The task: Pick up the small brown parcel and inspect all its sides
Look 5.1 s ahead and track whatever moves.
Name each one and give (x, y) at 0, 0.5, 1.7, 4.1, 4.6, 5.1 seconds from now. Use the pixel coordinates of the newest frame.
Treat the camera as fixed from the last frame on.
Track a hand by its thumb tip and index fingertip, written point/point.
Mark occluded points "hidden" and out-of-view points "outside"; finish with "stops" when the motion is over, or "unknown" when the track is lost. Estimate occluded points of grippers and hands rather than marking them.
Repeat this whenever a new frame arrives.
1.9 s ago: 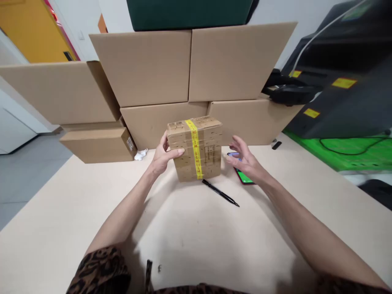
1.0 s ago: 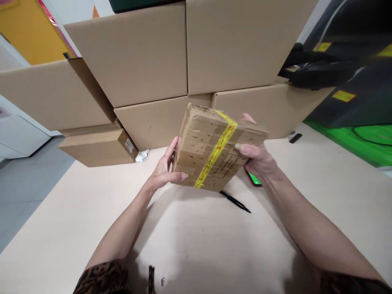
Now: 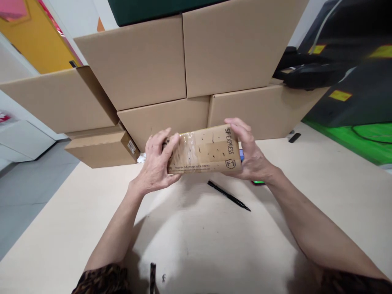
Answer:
small brown parcel with yellow tape: (202, 150) (199, 145) (199, 150) (203, 141) (204, 153) (202, 142)
left hand: (182, 174)/(176, 134) (177, 175)/(157, 123) unknown
right hand: (214, 175)/(227, 126) (215, 171)/(234, 114) (208, 176)/(233, 122) (232, 128)/(206, 129) (241, 132)/(221, 124) unknown

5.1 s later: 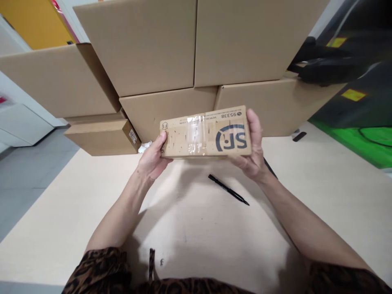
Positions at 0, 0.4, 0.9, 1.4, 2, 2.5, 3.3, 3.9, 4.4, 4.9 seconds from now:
small brown parcel with yellow tape: (206, 134) (204, 157) (206, 139) (212, 138) (204, 136) (215, 143) (215, 124) (205, 123) (237, 115) (208, 131)
left hand: (165, 127)/(172, 129) (176, 138)/(159, 118) (160, 130)/(166, 115) (183, 153)/(170, 117) (159, 125)/(174, 125) (194, 165)/(169, 121) (176, 151)/(175, 118) (162, 133)/(167, 128) (181, 142)/(200, 147) (190, 144)/(189, 135)

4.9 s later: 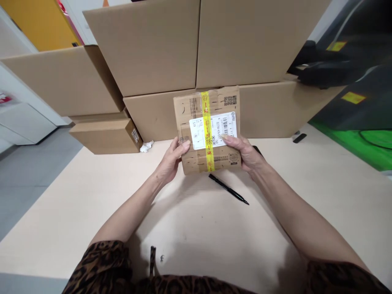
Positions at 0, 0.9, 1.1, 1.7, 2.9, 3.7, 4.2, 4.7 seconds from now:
small brown parcel with yellow tape: (209, 131) (185, 136) (183, 130) (212, 130) (204, 133) (189, 130) (214, 143) (203, 142)
left hand: (191, 142)/(191, 135) (152, 123)/(162, 118) (144, 124)/(152, 114) (156, 126)/(171, 123) (176, 131)/(167, 121) (181, 143)/(169, 128) (191, 151)/(178, 124) (160, 125)/(174, 122)
right hand: (218, 139)/(214, 127) (215, 150)/(218, 124) (215, 144)/(218, 125) (242, 127)/(234, 122) (211, 157)/(251, 115) (205, 171)/(217, 140) (221, 144)/(218, 128) (209, 162)/(235, 119)

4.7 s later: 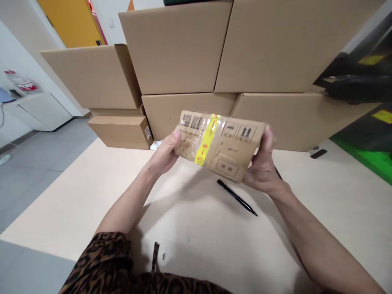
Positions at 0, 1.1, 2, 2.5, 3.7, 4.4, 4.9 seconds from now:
small brown parcel with yellow tape: (218, 145) (233, 132) (220, 144) (223, 144) (227, 148) stops
left hand: (180, 124)/(191, 123) (200, 151)/(197, 131) (199, 139)/(196, 121) (198, 142)/(187, 115) (177, 134)/(194, 119) (182, 143)/(193, 112) (181, 144)/(193, 114)
right hand: (220, 166)/(254, 126) (243, 139)/(236, 129) (230, 153)/(234, 129) (233, 155)/(240, 124) (249, 140)/(240, 139) (249, 137)/(235, 143) (248, 138)/(236, 142)

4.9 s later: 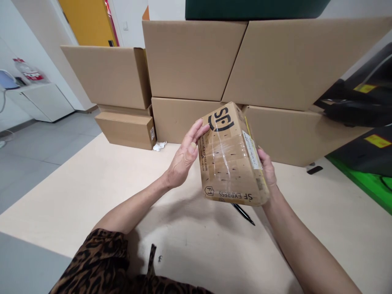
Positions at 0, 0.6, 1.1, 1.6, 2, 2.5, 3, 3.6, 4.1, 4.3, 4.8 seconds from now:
small brown parcel with yellow tape: (233, 155) (228, 152) (229, 153) (252, 139) (244, 132) (220, 135) (218, 136) (212, 143) (200, 143) (212, 168) (232, 159)
left hand: (192, 146)/(203, 119) (190, 141)/(199, 118) (196, 138)/(196, 123) (216, 159)/(203, 140) (206, 150)/(200, 140) (186, 133)/(185, 133) (189, 129)/(188, 129) (177, 121)/(192, 131) (179, 129)/(179, 127) (193, 140)/(193, 132) (197, 147)/(200, 134)
right hand: (251, 147)/(239, 150) (250, 147)/(239, 148) (247, 150)/(245, 145) (272, 148)/(270, 141) (259, 148)/(261, 138) (255, 148)/(252, 137) (234, 162)/(248, 133) (219, 171)/(226, 165) (231, 168)/(243, 139) (249, 155)/(242, 136) (261, 146)/(266, 140)

